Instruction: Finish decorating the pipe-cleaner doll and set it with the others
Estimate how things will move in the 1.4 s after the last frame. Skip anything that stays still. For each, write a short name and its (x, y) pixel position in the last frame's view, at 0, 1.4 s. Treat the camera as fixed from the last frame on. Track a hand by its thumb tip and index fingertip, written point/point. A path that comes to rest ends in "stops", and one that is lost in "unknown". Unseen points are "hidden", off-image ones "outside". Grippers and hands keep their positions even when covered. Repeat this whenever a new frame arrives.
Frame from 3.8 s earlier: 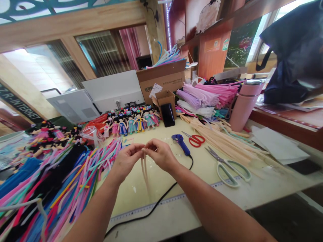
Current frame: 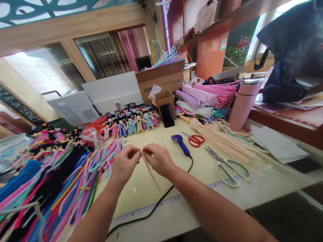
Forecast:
beige pipe cleaner: (147, 163) (142, 158)
left hand: (142, 152)/(140, 154) (143, 156)/(139, 162)
right hand: (144, 154)/(141, 154) (144, 159)/(145, 163)

